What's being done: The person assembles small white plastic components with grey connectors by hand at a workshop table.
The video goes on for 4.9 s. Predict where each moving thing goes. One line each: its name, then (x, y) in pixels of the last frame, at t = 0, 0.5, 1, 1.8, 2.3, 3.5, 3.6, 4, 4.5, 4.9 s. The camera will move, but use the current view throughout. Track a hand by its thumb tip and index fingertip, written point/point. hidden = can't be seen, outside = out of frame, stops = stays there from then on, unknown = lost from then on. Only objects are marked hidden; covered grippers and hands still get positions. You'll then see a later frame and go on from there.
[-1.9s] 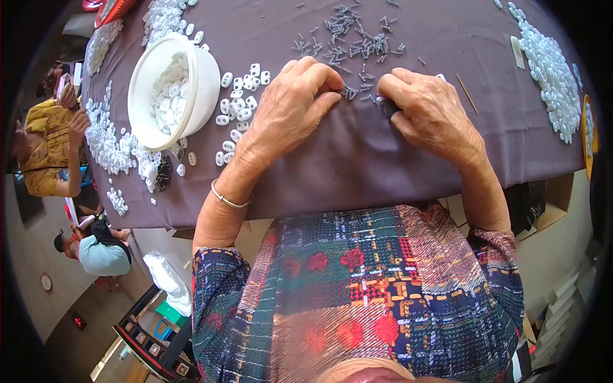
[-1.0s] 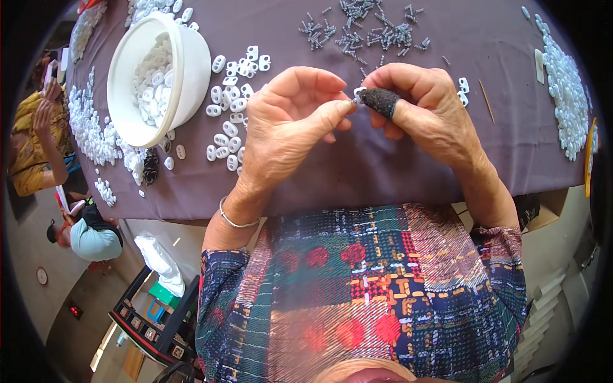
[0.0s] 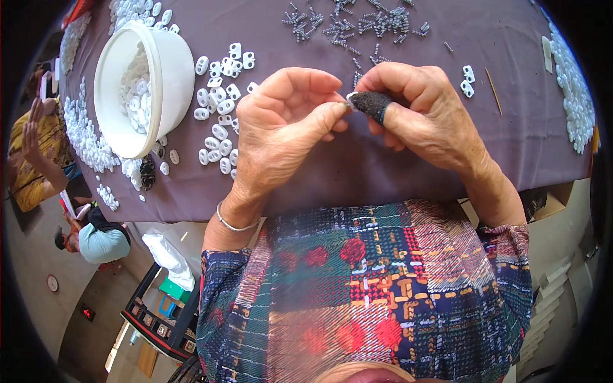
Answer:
small grey metal spring: (348, 103) (347, 101) (353, 105) (356, 102) hidden (345, 96) (346, 97) (346, 98) (355, 91) (353, 98)
white two-hole cord lock plunger: (352, 99) (351, 97) (355, 100) (359, 97) (362, 99) (356, 91) (356, 93) (357, 93) (367, 87) (365, 93)
white oval cord lock housing: hidden hidden hidden hidden hidden hidden hidden (309, 101) (323, 99) (324, 102)
left hand: (341, 105)/(334, 85) (345, 103)/(336, 82) (347, 105)/(337, 82) (346, 102)/(346, 100) (352, 108)/(351, 109) (261, 103)/(247, 97) (264, 105)/(252, 101) (298, 102)/(306, 85) (323, 105)/(316, 92) (321, 101)/(311, 87)
right hand: (374, 98)/(362, 96) (377, 99)/(361, 96) (383, 107)/(363, 105) (384, 100)/(368, 102) (383, 107)/(372, 108) (368, 89)/(366, 98) (369, 90)/(366, 99) (370, 88)/(364, 98) (383, 83)/(373, 94) (384, 92)/(373, 100)

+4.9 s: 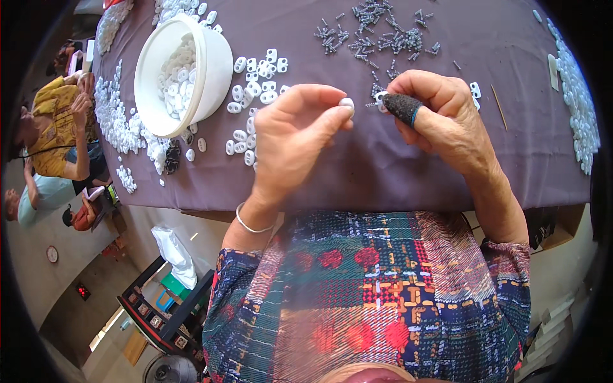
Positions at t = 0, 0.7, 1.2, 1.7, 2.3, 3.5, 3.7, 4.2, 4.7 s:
white two-hole cord lock plunger: (382, 101) (380, 103) (376, 109) (373, 108) (373, 109) (366, 102) (365, 101) (378, 112) (379, 116)
white oval cord lock housing: (347, 107) (359, 110) (364, 113) (365, 112) (365, 114) (359, 105) (361, 104) (374, 115) (376, 118)
left hand: (344, 106)/(336, 93) (352, 106)/(353, 101) (359, 108)/(357, 103) (360, 108)/(359, 104) (361, 111)/(358, 104) (351, 100)/(352, 95) (347, 98)/(347, 96) (361, 111)/(362, 107) (366, 117)/(371, 117)
right hand: (399, 101)/(389, 108) (409, 114)/(390, 110) (403, 113)/(389, 109) (399, 111)/(387, 110) (400, 117)/(385, 116) (390, 105)/(380, 95) (379, 125)/(377, 97) (376, 135)/(385, 107) (385, 137)/(390, 116)

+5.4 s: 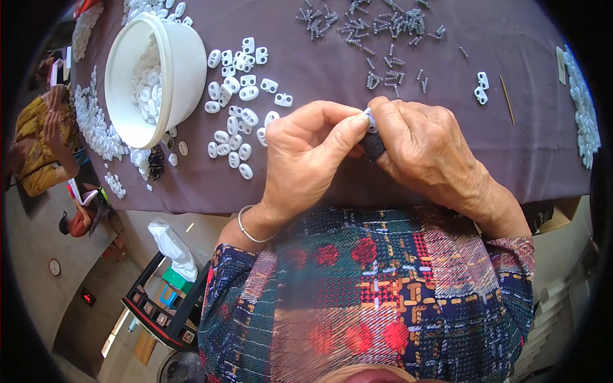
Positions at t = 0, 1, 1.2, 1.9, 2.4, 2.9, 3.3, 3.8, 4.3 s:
white two-hole cord lock plunger: (372, 119) (372, 120) (371, 118) (375, 118) (374, 108) (374, 89) (368, 95) (371, 97) (377, 106)
white oval cord lock housing: (370, 121) (368, 121) (368, 119) (370, 121) (372, 121) (367, 105) (370, 114) stops
left hand: (361, 120)/(363, 116) (362, 120)/(365, 118) (362, 119)/(365, 117) (365, 114)/(364, 116) (367, 115)/(366, 120) (357, 111)/(347, 100) (354, 111)/(351, 106) (356, 114)/(353, 108) (362, 121)/(358, 115)
right hand: (387, 138)/(381, 115) (378, 137)/(378, 117) (378, 135)/(378, 114) (381, 134)/(377, 115) (391, 110)/(385, 114) (384, 84)/(382, 96) (381, 102)/(374, 104) (388, 101)/(379, 107) (390, 113)/(384, 117)

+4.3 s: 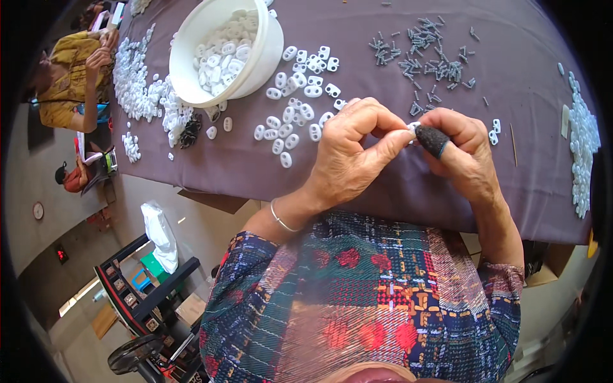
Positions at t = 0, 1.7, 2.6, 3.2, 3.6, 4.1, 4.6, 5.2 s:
white oval cord lock housing: (312, 91) (370, 125) (393, 124) (397, 126) (399, 128) (398, 130) stops
left hand: (401, 139)/(399, 133) (360, 131)/(364, 119) (381, 119)/(386, 117) unknown

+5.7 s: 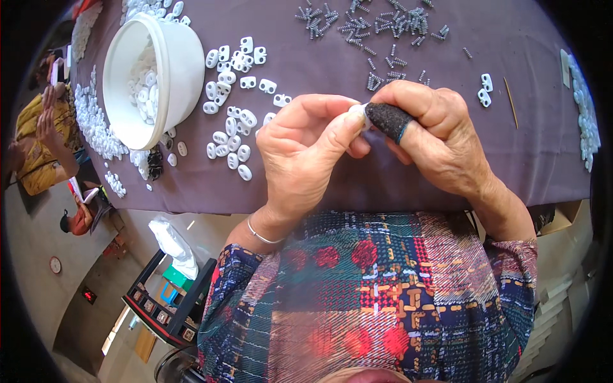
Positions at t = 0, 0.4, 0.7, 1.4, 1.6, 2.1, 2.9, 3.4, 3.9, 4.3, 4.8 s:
white two-hole cord lock plunger: (365, 113) (366, 101) (376, 110) (374, 120) (373, 126) (372, 132) (372, 134) (374, 128) (376, 122) (372, 116) (375, 113)
white oval cord lock housing: (359, 117) (360, 106) (373, 114) (371, 122) (370, 127) (370, 134) (370, 137) (371, 135) (372, 123) (369, 118) (372, 114)
left hand: (355, 116)/(353, 106) (349, 104)/(349, 96) (354, 109)/(356, 103) (358, 115)/(361, 111) (360, 123)/(364, 124) (364, 131)/(363, 126) (366, 137)/(367, 131) (365, 139)/(367, 133) (359, 120)/(365, 121) (357, 116)/(362, 115) (362, 119)/(364, 114)
right hand: (392, 116)/(377, 116) (385, 126)/(381, 101) (370, 132)/(379, 99) (380, 136)/(393, 124) (382, 136)/(394, 126) (384, 140)/(382, 121) (387, 151)/(382, 123) (382, 147)/(388, 136) (380, 144)/(378, 108) (380, 136)/(374, 105) (377, 129)/(375, 99)

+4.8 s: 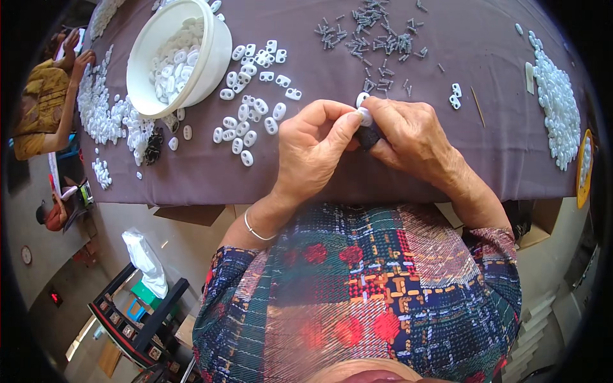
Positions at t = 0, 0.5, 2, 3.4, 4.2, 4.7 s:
left hand: (357, 117)/(357, 116) (356, 123)/(355, 123) (171, 83)/(173, 84) (297, 80)/(291, 64) (359, 104)/(358, 88) (358, 105)/(357, 95)
right hand: (367, 132)/(367, 106) (366, 139)/(364, 112) (406, 163)/(387, 137) (501, 356)/(481, 376) (496, 354)/(483, 367) (481, 378)/outside

